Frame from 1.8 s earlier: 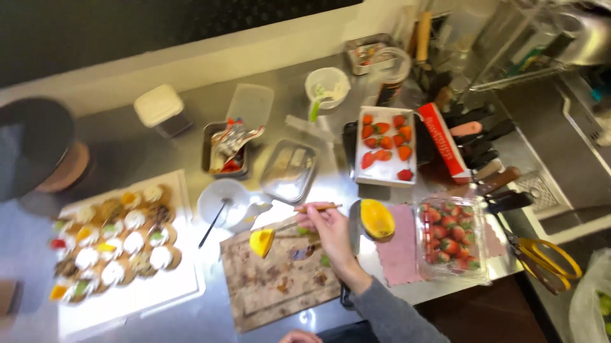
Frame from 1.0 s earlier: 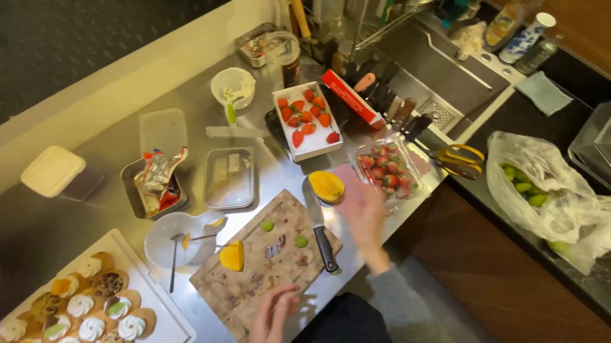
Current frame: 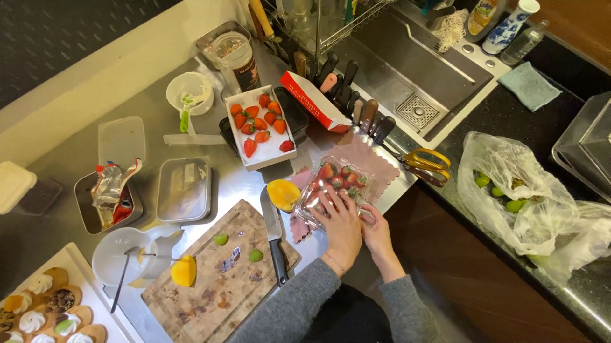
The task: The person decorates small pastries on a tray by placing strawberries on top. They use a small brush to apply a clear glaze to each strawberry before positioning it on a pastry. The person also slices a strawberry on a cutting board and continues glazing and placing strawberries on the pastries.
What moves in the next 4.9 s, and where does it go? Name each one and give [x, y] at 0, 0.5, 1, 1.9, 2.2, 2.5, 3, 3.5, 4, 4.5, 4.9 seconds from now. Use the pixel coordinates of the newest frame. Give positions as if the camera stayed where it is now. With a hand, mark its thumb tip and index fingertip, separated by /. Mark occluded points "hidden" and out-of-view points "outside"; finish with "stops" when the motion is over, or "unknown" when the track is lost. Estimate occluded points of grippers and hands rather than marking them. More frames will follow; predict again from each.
thin wooden-handled glaze brush: [167, 256] [167, 256] [167, 256] [167, 256] [167, 256] [167, 256] [167, 256] [167, 256] [167, 256] [131, 236] [122, 243]
left hand: [349, 214]/[341, 194] [342, 209]/[330, 175] [283, 176]/[260, 146] outside outside outside outside outside outside outside outside
right hand: [354, 218]/[359, 205] [351, 217]/[357, 205] [352, 171]/[342, 158] outside/[65, 341] outside outside outside outside [159, 273]/[173, 258] [127, 230]/[131, 236] [109, 230]/[121, 240]

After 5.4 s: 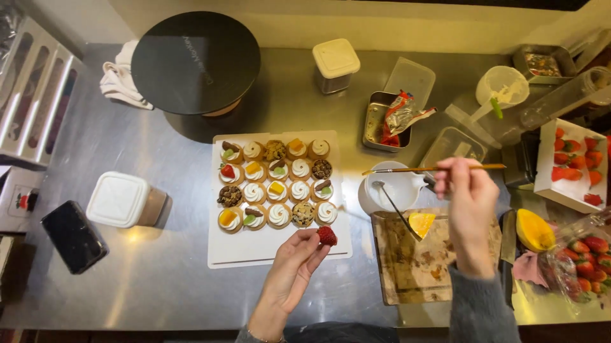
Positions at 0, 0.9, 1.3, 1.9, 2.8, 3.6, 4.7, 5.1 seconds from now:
thin wooden-handled glaze brush: [434, 169] [355, 219] [353, 218] [402, 248] [379, 265] [369, 254] [375, 216] [366, 206]
deep red strawberry: [327, 236] [349, 258] [350, 255] [316, 236] [304, 227] [295, 223] [290, 221] [289, 221]
left hand: [316, 239]/[315, 235] [343, 259]/[343, 251] [348, 259]/[343, 246] [305, 231]/[305, 234] [296, 226]/[293, 230] [286, 221]/[285, 222] [282, 220]/[282, 220] [279, 217]/[279, 217]
right hand: [457, 164]/[440, 168] [396, 228]/[374, 224] [392, 224]/[374, 220] [441, 246]/[419, 250] [400, 276]/[383, 268] [390, 258]/[372, 255] [399, 206]/[378, 212] [387, 195]/[368, 203]

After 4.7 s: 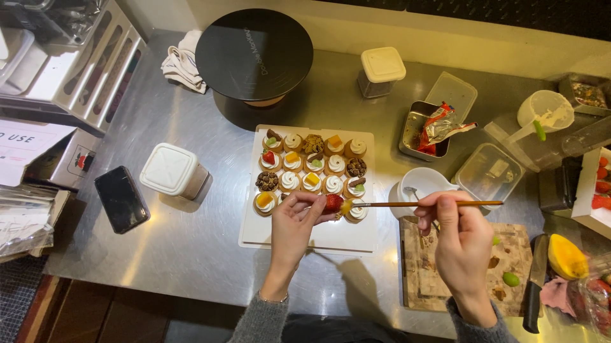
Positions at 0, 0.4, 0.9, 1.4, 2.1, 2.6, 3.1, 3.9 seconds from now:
thin wooden-handled glaze brush: [422, 204] [413, 195] [403, 190] [406, 182] [420, 183] [475, 199] [448, 199] [441, 190]
deep red strawberry: [333, 203] [332, 203] [324, 193] [296, 125] [294, 139] stops
left hand: [326, 201]/[325, 202] [323, 199]/[322, 199] [316, 189]/[315, 190] [294, 119]/[291, 123] [295, 131]/[291, 132] [291, 125]/[288, 127] [433, 243]/[444, 236] [413, 215]/[420, 209]
right hand: [447, 197]/[424, 203] [435, 187]/[414, 194] [427, 180]/[406, 188] [432, 180]/[412, 182] [447, 182]/[429, 183] [496, 200]/[477, 201] [455, 197]/[445, 202] [449, 182]/[440, 192]

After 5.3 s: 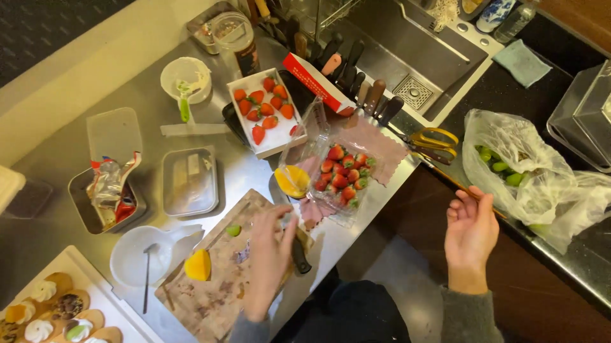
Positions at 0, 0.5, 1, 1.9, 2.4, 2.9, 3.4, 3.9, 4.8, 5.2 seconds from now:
thin wooden-handled glaze brush: [460, 186] [450, 169] [455, 167] [462, 173] [468, 172] [269, 216] outside outside outside outside
pale red strawberry with green leaves: hidden hidden hidden hidden hidden [268, 267] outside outside outside outside
left hand: [294, 220]/[289, 210] [316, 187]/[315, 182] [334, 184]/[332, 179] [356, 180]/[345, 177] [353, 183]/[345, 167] [267, 283]/[252, 269] outside outside outside outside
right hand: [486, 195]/[468, 189] [484, 172]/[465, 170] [488, 171]/[469, 169] [495, 177]/[475, 174] [499, 176]/[479, 174] [315, 203]/[296, 211] outside outside outside outside

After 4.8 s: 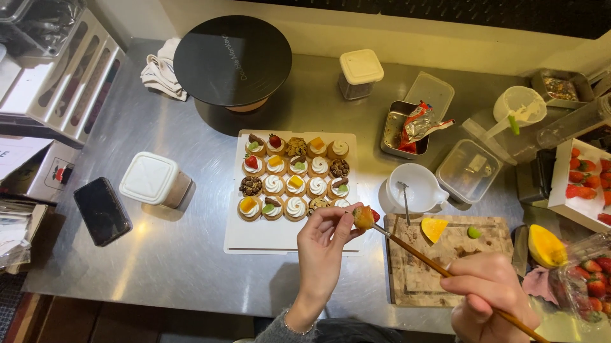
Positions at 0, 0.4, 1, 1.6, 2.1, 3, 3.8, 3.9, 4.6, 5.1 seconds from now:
thin wooden-handled glaze brush: [444, 272] [440, 270] [426, 271] [405, 264] [413, 259] [486, 206] [442, 210] [443, 212] [428, 241] [438, 231]
pale red strawberry with green leaves: [366, 217] [356, 212] [350, 209] [342, 203] [341, 205] [362, 223] [346, 207] [345, 206] [341, 196] [347, 201]
left hand: [349, 217]/[350, 215] [341, 211]/[342, 210] [337, 208]/[337, 209] [328, 204]/[327, 207] [327, 205]/[327, 206] [351, 229]/[351, 222] [332, 207]/[331, 203] [331, 206]/[331, 204] [326, 196]/[326, 198] [335, 200]/[333, 202]
right hand: [480, 297]/[450, 281] [472, 303]/[445, 277] [443, 293]/[420, 274] [419, 287]/[401, 270] [431, 274]/[413, 262] [519, 191]/[487, 201] [472, 200]/[443, 207] [474, 205]/[445, 212] [442, 252]/[426, 242] [459, 235]/[439, 230]

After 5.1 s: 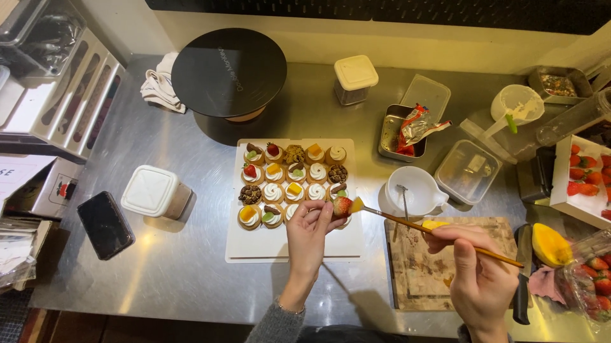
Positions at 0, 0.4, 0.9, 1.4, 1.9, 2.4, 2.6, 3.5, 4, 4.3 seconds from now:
thin wooden-handled glaze brush: [435, 233] [461, 208] [435, 209] [442, 209] stops
pale red strawberry with green leaves: [342, 207] [336, 199] [340, 187] [326, 164] [332, 149] [338, 151] stops
left hand: [331, 206]/[330, 208] [322, 198]/[323, 198] [332, 181]/[331, 180] [325, 156]/[322, 145] [333, 156]/[323, 141] [336, 155]/[333, 150] [335, 155]/[332, 152] [298, 174]/[302, 165] [467, 333]/[469, 334] unknown
right hand: [454, 238]/[434, 233] [479, 210]/[465, 210] [408, 206]/[410, 197] [329, 168]/[332, 148] [333, 151]/[342, 142] [339, 151]/[347, 146] [340, 152]/[347, 147] [415, 199]/[393, 189] [465, 315]/[445, 312] unknown

